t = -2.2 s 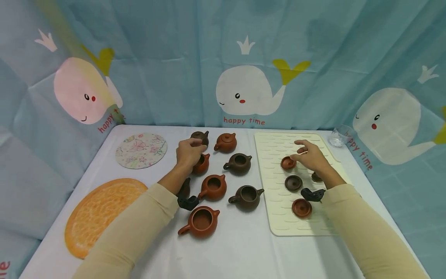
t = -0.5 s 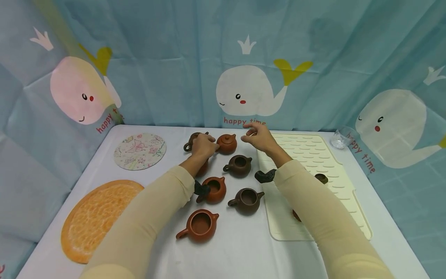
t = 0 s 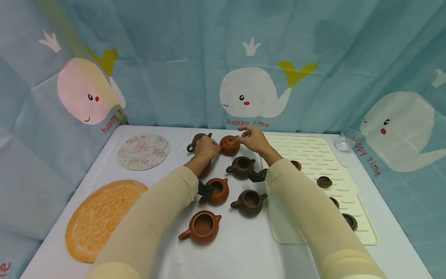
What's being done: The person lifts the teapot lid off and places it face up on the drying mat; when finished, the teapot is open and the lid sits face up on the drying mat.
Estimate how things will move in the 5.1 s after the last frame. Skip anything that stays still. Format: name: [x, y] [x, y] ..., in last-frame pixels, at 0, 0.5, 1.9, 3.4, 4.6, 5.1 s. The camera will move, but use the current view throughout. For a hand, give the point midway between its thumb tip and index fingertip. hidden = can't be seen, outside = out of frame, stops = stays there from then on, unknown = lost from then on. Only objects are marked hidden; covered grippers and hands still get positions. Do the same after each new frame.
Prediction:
red clay teapot lid: [231, 140] [228, 141] [229, 139] [233, 136] [271, 127] [295, 133]
right hand: [232, 135] [226, 137] [227, 136] [230, 130] [264, 127] [287, 132]

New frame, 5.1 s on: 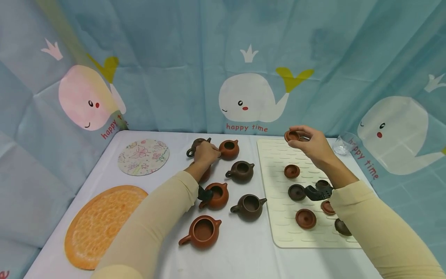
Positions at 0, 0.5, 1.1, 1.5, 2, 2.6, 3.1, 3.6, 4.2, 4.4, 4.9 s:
red clay teapot lid: [293, 136] [307, 142] [316, 150] [317, 156] [317, 162] [316, 166] stops
left hand: [215, 153] [214, 153] [215, 153] [215, 153] [214, 153] [214, 153] [214, 153] [208, 144] [187, 142] [184, 145] [184, 149]
right hand: [285, 136] [301, 141] [311, 149] [312, 156] [312, 162] [310, 165] [313, 165] [317, 157] [306, 143] [297, 139] [269, 132]

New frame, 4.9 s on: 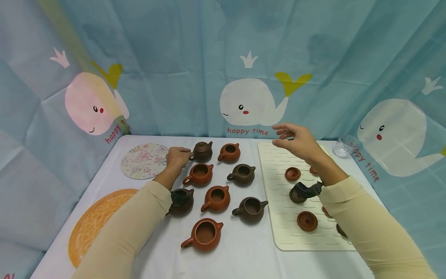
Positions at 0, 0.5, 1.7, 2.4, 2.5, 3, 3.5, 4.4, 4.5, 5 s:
dark brown clay teapot lid: [201, 146] [201, 146] [201, 146] [201, 147] [201, 147] [200, 147] [200, 145] [202, 142] [203, 141] [214, 134]
right hand: [269, 135] [240, 133] [202, 142] [196, 143] [196, 143] [195, 144] [197, 143] [200, 137] [200, 137] [204, 134]

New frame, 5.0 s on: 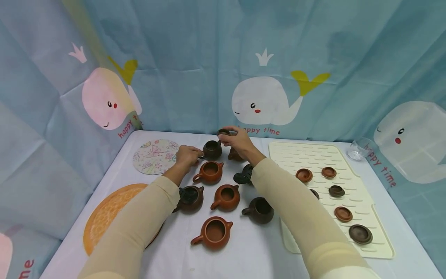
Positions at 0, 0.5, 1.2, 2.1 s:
dark brown clay teapot lid: [225, 133] [238, 130] [276, 133] [302, 150]
right hand: [215, 132] [230, 131] [269, 133] [296, 149]

